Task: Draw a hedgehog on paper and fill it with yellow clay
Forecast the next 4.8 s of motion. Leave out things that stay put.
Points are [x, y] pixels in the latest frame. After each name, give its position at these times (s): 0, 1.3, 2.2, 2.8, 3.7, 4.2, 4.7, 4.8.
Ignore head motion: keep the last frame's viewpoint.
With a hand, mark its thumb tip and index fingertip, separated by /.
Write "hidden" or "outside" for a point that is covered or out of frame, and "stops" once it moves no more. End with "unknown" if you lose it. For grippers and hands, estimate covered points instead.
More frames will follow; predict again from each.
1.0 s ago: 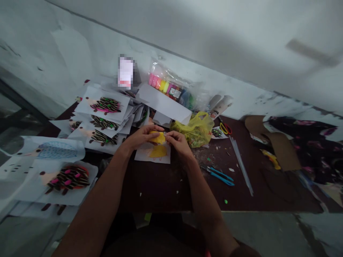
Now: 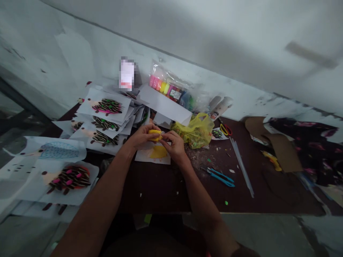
left hand: [161, 135]/[160, 132] [158, 131]/[162, 123] [153, 139]/[158, 140] stops
right hand: [158, 139]/[158, 137] [166, 148]/[166, 149] [171, 155]/[161, 151] [174, 153]/[164, 150] [169, 152]/[160, 148] [172, 153]/[162, 149] [173, 151]/[162, 146] [170, 152]/[160, 147]

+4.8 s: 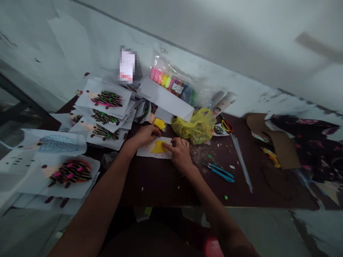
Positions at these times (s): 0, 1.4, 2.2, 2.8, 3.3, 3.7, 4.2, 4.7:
right hand: [171, 148]/[161, 143] [175, 147]/[164, 142] [175, 146]/[166, 141] [172, 147]/[164, 141] [171, 147]/[161, 142] [167, 147]/[160, 144] [167, 146]/[159, 142] [164, 146]/[155, 140]

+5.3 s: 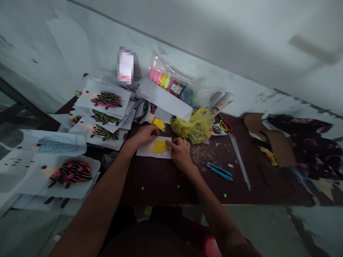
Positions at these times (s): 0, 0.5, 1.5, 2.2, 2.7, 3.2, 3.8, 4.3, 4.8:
right hand: [174, 147]/[165, 141] [172, 147]/[164, 142] [172, 152]/[163, 145] [173, 155]/[164, 146] [171, 156]/[163, 148] [167, 154]/[158, 146] [171, 152]/[162, 143] [166, 148]/[158, 141] [175, 147]/[166, 139]

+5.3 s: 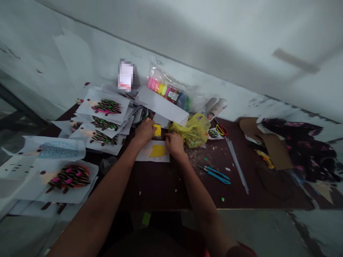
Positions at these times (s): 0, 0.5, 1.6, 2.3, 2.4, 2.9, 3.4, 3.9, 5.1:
left hand: [154, 127]/[154, 126] [158, 128]/[155, 121] [161, 132]/[157, 130] [163, 135]/[158, 131] [161, 132]/[156, 130] [152, 130]/[153, 125] [150, 132]/[154, 133] [148, 139]/[152, 139] [148, 139]/[151, 140]
right hand: [167, 137]/[164, 135] [166, 134]/[164, 137] [163, 136]/[162, 132] [163, 136]/[162, 137] [164, 135]/[163, 137] [159, 144]/[156, 143] [157, 144]/[154, 145] [156, 145]/[152, 145] [161, 150]/[154, 146]

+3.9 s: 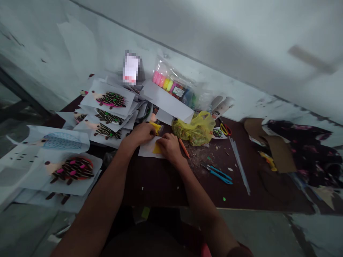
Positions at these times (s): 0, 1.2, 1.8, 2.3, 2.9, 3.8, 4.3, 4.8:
right hand: [160, 142]/[156, 142] [164, 147]/[157, 142] [165, 144]/[156, 141] [166, 145]/[156, 142] [168, 145]/[159, 141] [165, 147]/[154, 142] stops

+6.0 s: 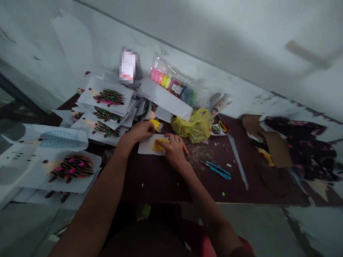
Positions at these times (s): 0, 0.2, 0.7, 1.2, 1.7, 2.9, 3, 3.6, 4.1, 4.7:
left hand: [150, 133]/[154, 134] [150, 133]/[154, 134] [150, 133]/[154, 134] [152, 127]/[153, 128] [152, 121]/[151, 117] [156, 125]/[159, 120] [159, 126]/[161, 121] [163, 127]/[165, 123] [165, 130]/[165, 125] [163, 126]/[162, 120]
right hand: [164, 145]/[155, 140] [161, 145]/[153, 140] [164, 144]/[156, 139] [171, 144]/[163, 140] [170, 149]/[161, 146] [168, 126]/[165, 128] [168, 126]/[166, 129] [168, 130]/[166, 126] [164, 131]/[162, 131] [169, 130]/[167, 133]

